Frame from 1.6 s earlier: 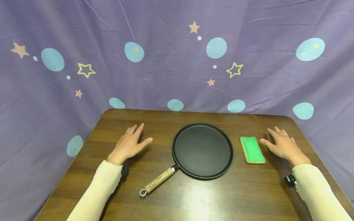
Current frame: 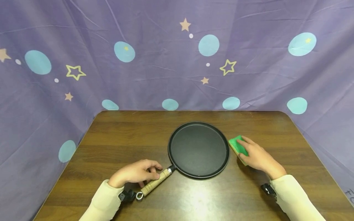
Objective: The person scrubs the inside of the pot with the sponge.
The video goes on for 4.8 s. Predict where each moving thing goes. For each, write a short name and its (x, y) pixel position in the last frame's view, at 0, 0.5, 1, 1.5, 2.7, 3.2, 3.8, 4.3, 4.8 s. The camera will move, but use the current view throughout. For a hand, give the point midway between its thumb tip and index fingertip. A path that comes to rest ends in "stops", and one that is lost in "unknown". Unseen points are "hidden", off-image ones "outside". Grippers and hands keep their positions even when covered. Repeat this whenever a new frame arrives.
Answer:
green and yellow sponge: (241, 150) (244, 145) (232, 150) (232, 151) (228, 161) (226, 164) (219, 167) (209, 170) (197, 171)
right hand: (234, 147) (236, 144) (226, 152) (224, 154) (220, 165) (217, 168) (212, 171) (202, 174) (190, 174)

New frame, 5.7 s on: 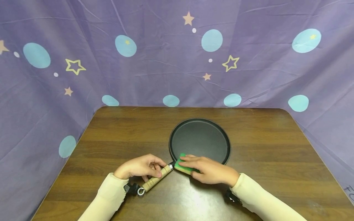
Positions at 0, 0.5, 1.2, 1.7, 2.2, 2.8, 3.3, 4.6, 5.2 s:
green and yellow sponge: (188, 166) (186, 164) (177, 159) (175, 156) (173, 150) (172, 146) (173, 142) (176, 137) (179, 131)
right hand: (180, 168) (178, 165) (168, 159) (166, 155) (164, 149) (164, 143) (164, 141) (168, 138) (173, 135)

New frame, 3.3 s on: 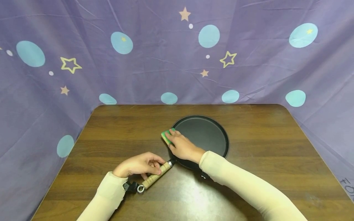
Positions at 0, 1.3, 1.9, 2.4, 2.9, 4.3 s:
green and yellow sponge: (171, 139) (175, 134) (178, 129) (181, 124) (186, 120) (206, 117)
right hand: (163, 138) (167, 136) (171, 132) (174, 128) (179, 125) (199, 122)

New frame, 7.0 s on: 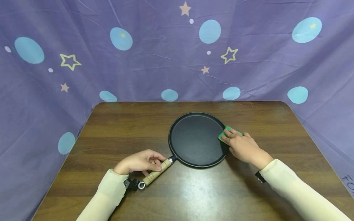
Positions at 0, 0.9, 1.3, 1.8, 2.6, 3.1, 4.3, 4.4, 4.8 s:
green and yellow sponge: (230, 138) (230, 150) (227, 157) (223, 160) (210, 164) (197, 163) (183, 150) (183, 150) (181, 142)
right hand: (221, 142) (221, 156) (219, 160) (216, 163) (203, 166) (190, 165) (174, 152) (174, 151) (172, 144)

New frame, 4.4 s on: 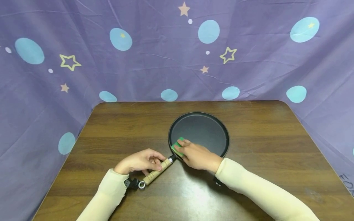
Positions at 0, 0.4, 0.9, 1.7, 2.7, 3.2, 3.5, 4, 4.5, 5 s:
green and yellow sponge: (183, 149) (181, 142) (180, 138) (183, 128) (197, 121) (205, 121) (210, 124) (216, 129) (221, 137) (222, 145)
right hand: (174, 151) (172, 144) (172, 140) (174, 128) (189, 121) (198, 123) (203, 124) (209, 130) (212, 139) (214, 148)

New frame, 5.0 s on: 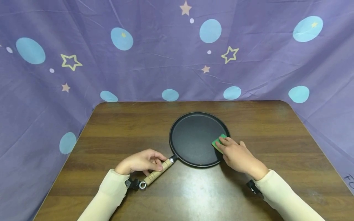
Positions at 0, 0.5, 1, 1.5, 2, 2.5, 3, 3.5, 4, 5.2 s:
green and yellow sponge: (223, 145) (222, 153) (218, 157) (211, 162) (204, 162) (197, 160) (189, 154) (186, 147) (185, 140) (192, 126)
right hand: (215, 148) (213, 157) (210, 162) (202, 166) (197, 165) (189, 163) (180, 157) (177, 149) (177, 142) (185, 129)

